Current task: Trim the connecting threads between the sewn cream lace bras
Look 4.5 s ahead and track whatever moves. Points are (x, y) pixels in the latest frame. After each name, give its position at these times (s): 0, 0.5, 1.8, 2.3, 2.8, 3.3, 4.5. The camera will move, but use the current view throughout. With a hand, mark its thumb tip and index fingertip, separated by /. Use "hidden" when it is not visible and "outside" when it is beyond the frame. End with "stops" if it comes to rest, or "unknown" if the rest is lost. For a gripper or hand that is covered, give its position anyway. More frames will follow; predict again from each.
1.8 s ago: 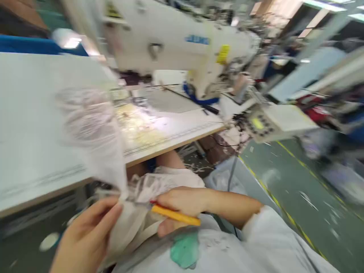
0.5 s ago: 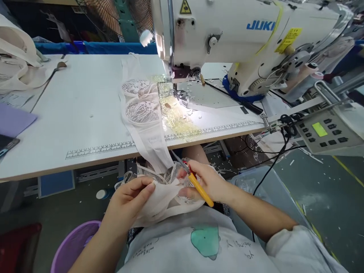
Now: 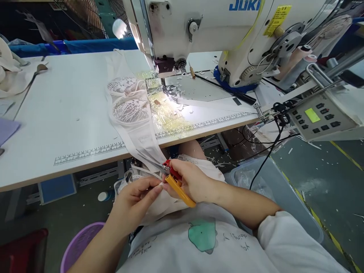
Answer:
scissors with orange and red handles: (169, 175) (179, 188) (182, 186) (199, 166) (233, 161) (190, 185) (209, 152)
cream lace bra: (162, 203) (155, 201) (162, 196) (184, 193) (174, 190) (169, 202) (184, 199)
left hand: (164, 187)/(167, 189) (151, 184)/(150, 183) (162, 180)/(159, 181) (188, 180)/(182, 175) (168, 178)/(167, 184) (161, 187)/(164, 195) (187, 170)/(187, 146)
right hand: (158, 194)/(167, 181) (177, 209)/(184, 190) (179, 199)/(191, 190) (187, 184)/(194, 176) (223, 164)/(226, 162) (189, 195)/(190, 186) (191, 170)/(200, 162)

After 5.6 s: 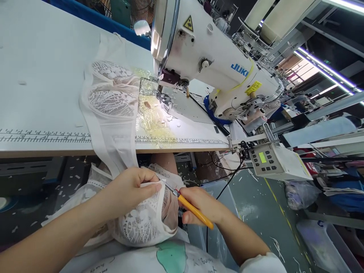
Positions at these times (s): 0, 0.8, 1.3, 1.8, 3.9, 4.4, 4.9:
scissors with orange and red handles: (181, 197) (197, 204) (190, 237) (195, 185) outside (125, 186) (114, 204)
cream lace bra: (136, 220) (134, 216) (119, 237) (115, 218) (115, 218) hidden hidden
cream lace bra: (113, 93) (113, 93) (113, 93) (113, 93) outside (65, 252) (114, 226)
left hand: (163, 185)/(152, 197) (156, 182)/(146, 193) unknown
right hand: (177, 228)/(185, 208) (183, 231)/(184, 209) (169, 254)/(175, 246) (190, 191)/(200, 194) outside (135, 193)/(138, 192) (125, 214)/(138, 203)

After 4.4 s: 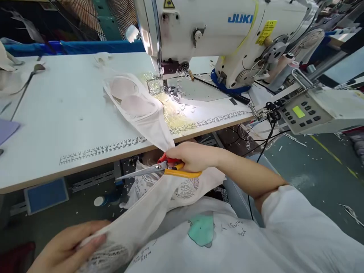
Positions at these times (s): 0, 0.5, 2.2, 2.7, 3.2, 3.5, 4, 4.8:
scissors with orange and red handles: (165, 167) (162, 178) (183, 170) (175, 186) (181, 176) (185, 176) (229, 155) (191, 178)
cream lace bra: (145, 216) (171, 196) (156, 193) (156, 198) (160, 196) (173, 196) (177, 187) (166, 201)
right hand: (174, 171)/(176, 170) (172, 184)/(178, 175) (179, 195)/(186, 180) (175, 209)/(185, 196) (175, 198)/(187, 187) (178, 189)/(183, 174) (220, 159)/(223, 156) (193, 185)/(194, 179)

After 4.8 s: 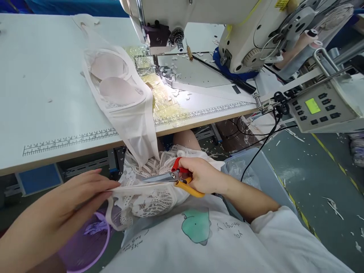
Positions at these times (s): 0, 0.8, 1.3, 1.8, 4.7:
scissors with orange and red handles: (178, 178) (201, 158) (198, 155) (197, 172) (212, 168)
cream lace bra: (149, 201) (169, 200) (169, 195) (163, 196) (157, 198)
left hand: (107, 193)/(118, 187) (170, 172)/(172, 152) (179, 169)/(183, 173) (175, 164)/(168, 176) unknown
right hand: (180, 185)/(180, 179) (178, 179)/(188, 166) (173, 171)/(187, 161) (197, 200)/(204, 176) (202, 172)/(212, 172)

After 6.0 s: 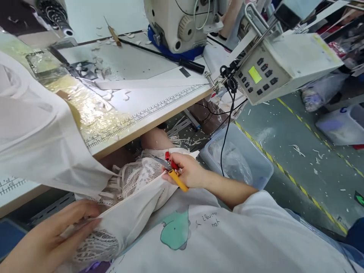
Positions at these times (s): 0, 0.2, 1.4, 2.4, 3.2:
scissors with orange and red handles: (172, 170) (167, 172) (172, 177) stops
cream lace bra: (131, 212) (129, 215) (138, 210) (139, 213) (136, 214)
right hand: (159, 182)/(167, 171) (157, 185)/(167, 172) (170, 198)/(181, 177) (174, 197)/(180, 182) (161, 196)/(172, 180)

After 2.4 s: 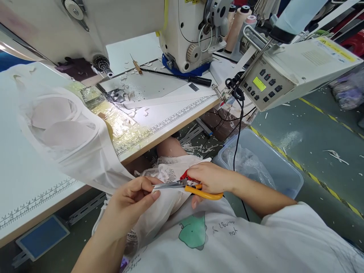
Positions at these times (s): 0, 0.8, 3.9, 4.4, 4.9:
scissors with orange and red handles: (187, 184) (185, 183) (125, 197) outside (122, 192)
cream lace bra: (159, 209) (156, 209) (131, 242) hidden hidden
cream lace bra: (64, 130) (64, 130) (76, 258) outside (113, 247)
right hand: (188, 201)/(193, 186) (177, 197)/(186, 183) (100, 231)/(123, 205) outside/(112, 272) (133, 195)/(136, 192)

